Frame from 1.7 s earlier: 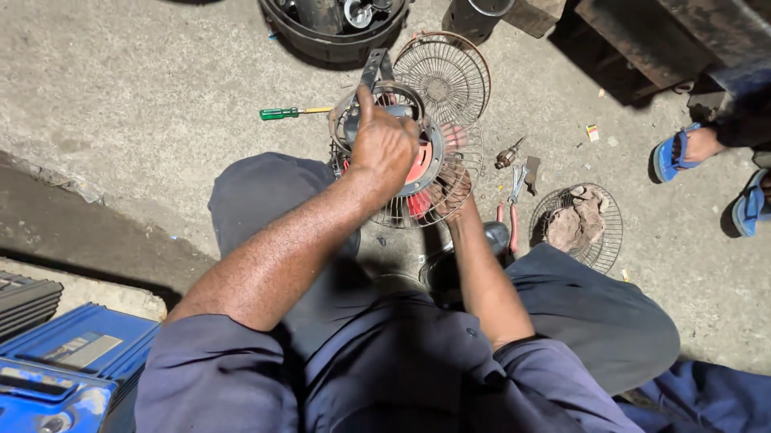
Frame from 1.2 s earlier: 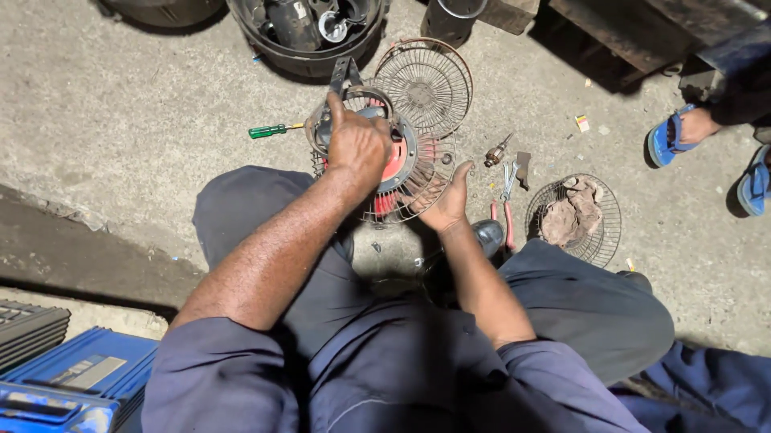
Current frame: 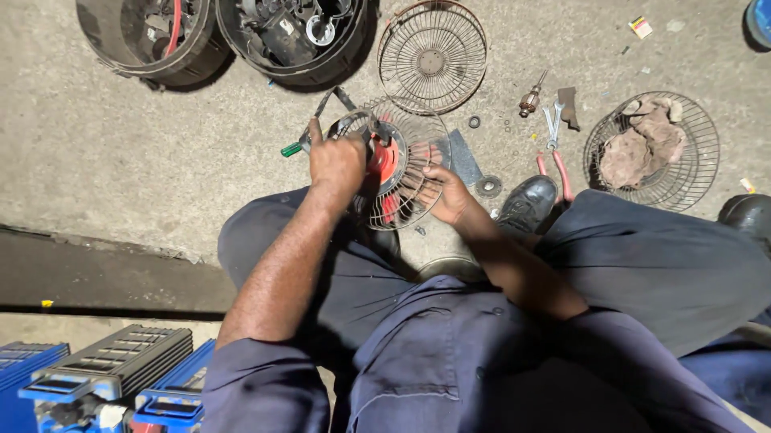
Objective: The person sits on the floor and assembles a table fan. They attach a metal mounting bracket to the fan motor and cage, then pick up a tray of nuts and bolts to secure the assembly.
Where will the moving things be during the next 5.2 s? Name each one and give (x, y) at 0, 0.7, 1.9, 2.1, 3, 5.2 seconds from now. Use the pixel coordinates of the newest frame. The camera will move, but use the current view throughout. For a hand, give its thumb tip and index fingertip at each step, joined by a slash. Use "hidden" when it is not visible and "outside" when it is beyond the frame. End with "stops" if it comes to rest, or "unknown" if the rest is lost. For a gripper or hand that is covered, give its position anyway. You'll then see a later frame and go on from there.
red fan motor with wire cage: (385, 164) (389, 162) (385, 141) (389, 134) (414, 121) (740, 34)
black metal mounting bracket with ring: (341, 129) (333, 90) (358, 116) (366, 109) (415, 134) (745, 70)
left hand: (348, 150)/(348, 148) (342, 133)/(348, 134) (381, 168)/(379, 151) (401, 159)/(403, 136) (348, 112)/(332, 93) unknown
right hand: (427, 170)/(412, 164) (429, 180)/(415, 171) (433, 164)/(418, 154) (442, 161)/(422, 146) (482, 158)/(448, 134) (766, 141)/(749, 115)

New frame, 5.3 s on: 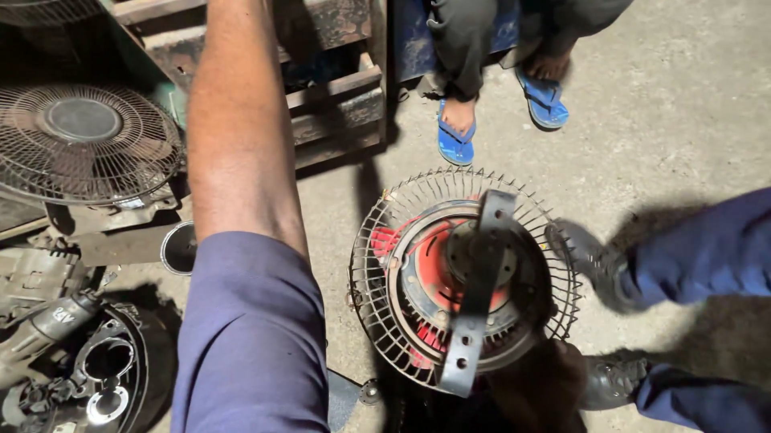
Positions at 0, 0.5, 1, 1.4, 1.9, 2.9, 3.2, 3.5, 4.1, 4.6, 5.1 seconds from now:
red fan motor with wire cage: (461, 274) (465, 279) (458, 266) (445, 276) (443, 313) (391, 341) (304, 397) (278, 407) (341, 378) (368, 414) (384, 429)
black metal mounting bracket with ring: (479, 289) (463, 289) (456, 262) (441, 259) (439, 282) (435, 366) (346, 418) outside (359, 374) (385, 406) outside
red tray of nuts and bolts: hidden hidden outside outside (228, 151) outside outside outside outside outside outside
right hand: (544, 332)/(517, 323) (546, 330)/(522, 326) (535, 326)/(513, 326) (542, 348)/(510, 332) (537, 380)/(499, 318) (478, 393)/(438, 353) outside/(344, 382) outside/(308, 393) (407, 387)/(376, 386) (424, 412)/(390, 410) outside/(408, 426)

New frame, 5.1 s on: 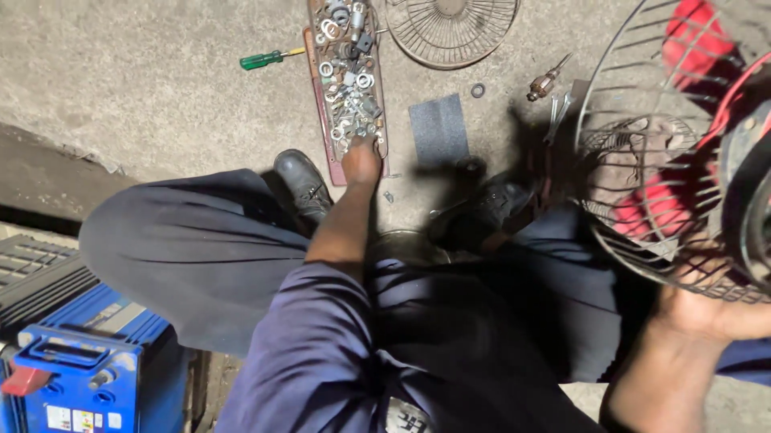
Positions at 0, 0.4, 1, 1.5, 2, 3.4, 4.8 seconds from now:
red fan motor with wire cage: (705, 156) (697, 169) (685, 169) (680, 163) (676, 173) (681, 100) (423, 175)
black metal mounting bracket with ring: (753, 204) (744, 216) hidden hidden (727, 229) (702, 45) (405, 231)
left hand: (371, 143)/(373, 136) (374, 145)/(377, 143) (350, 149)/(350, 145) (353, 141)/(357, 121) (350, 149)/(352, 142) (673, 343)/(691, 336) (467, 267)/(468, 254)
right hand: outside outside/(770, 221) outside/(766, 213) outside/(768, 224) outside (694, 234)/(689, 161) (498, 212)/(471, 174)

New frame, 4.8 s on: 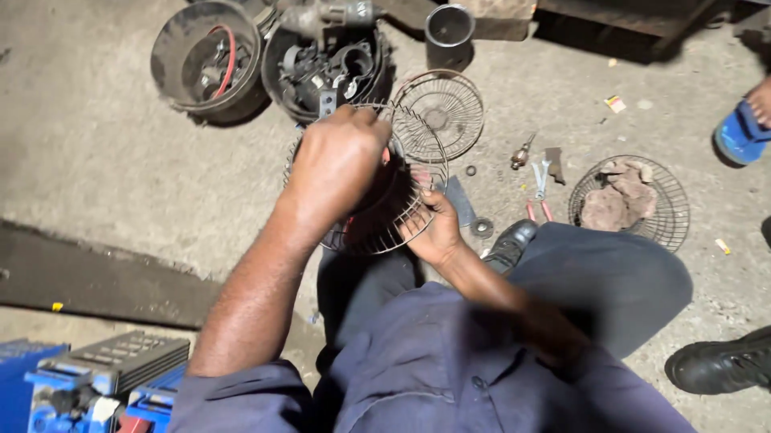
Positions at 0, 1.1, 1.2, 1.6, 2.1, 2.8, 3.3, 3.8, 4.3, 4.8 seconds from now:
red fan motor with wire cage: (373, 178) (338, 167) (338, 166) (337, 169) (333, 171) (329, 170) (338, 172) stops
black metal mounting bracket with ring: (335, 120) (301, 154) (302, 153) (303, 153) (303, 153) (298, 153) (306, 154) stops
left hand: (375, 150)/(373, 141) (361, 175)/(356, 165) (362, 177)/(358, 162) (354, 198)/(361, 170) (354, 182)/(360, 177) (360, 171)/(346, 158) (369, 177)/(363, 171) (370, 180)/(361, 177) (370, 179)/(358, 172) (368, 185)/(357, 193)
right hand: (427, 195)/(407, 178) (391, 200)/(373, 183) (391, 200)/(372, 184) (388, 206)/(369, 183) (389, 204)/(370, 192) (382, 213)/(369, 195) (389, 213)/(372, 188) (391, 214)/(377, 186) stops

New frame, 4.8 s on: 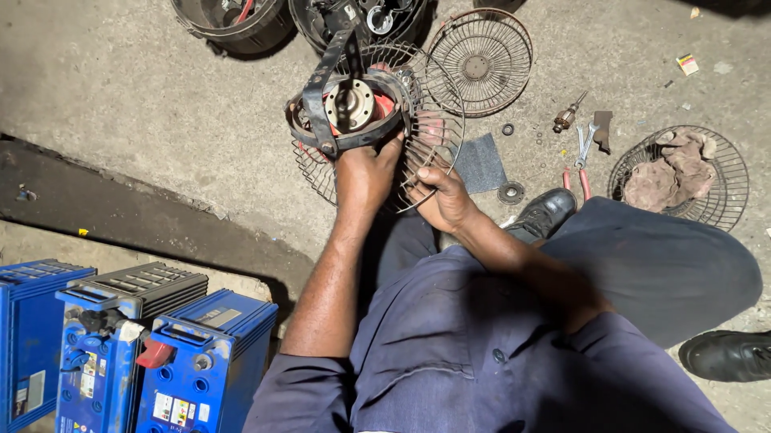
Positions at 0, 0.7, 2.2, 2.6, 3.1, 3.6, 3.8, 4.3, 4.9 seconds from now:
left hand: (399, 137)/(387, 145) (396, 135)/(390, 132) stops
right hand: (422, 172)/(411, 141) (421, 171)/(409, 143) (421, 178)/(411, 153) (421, 178)/(410, 151) (418, 178)/(406, 154) stops

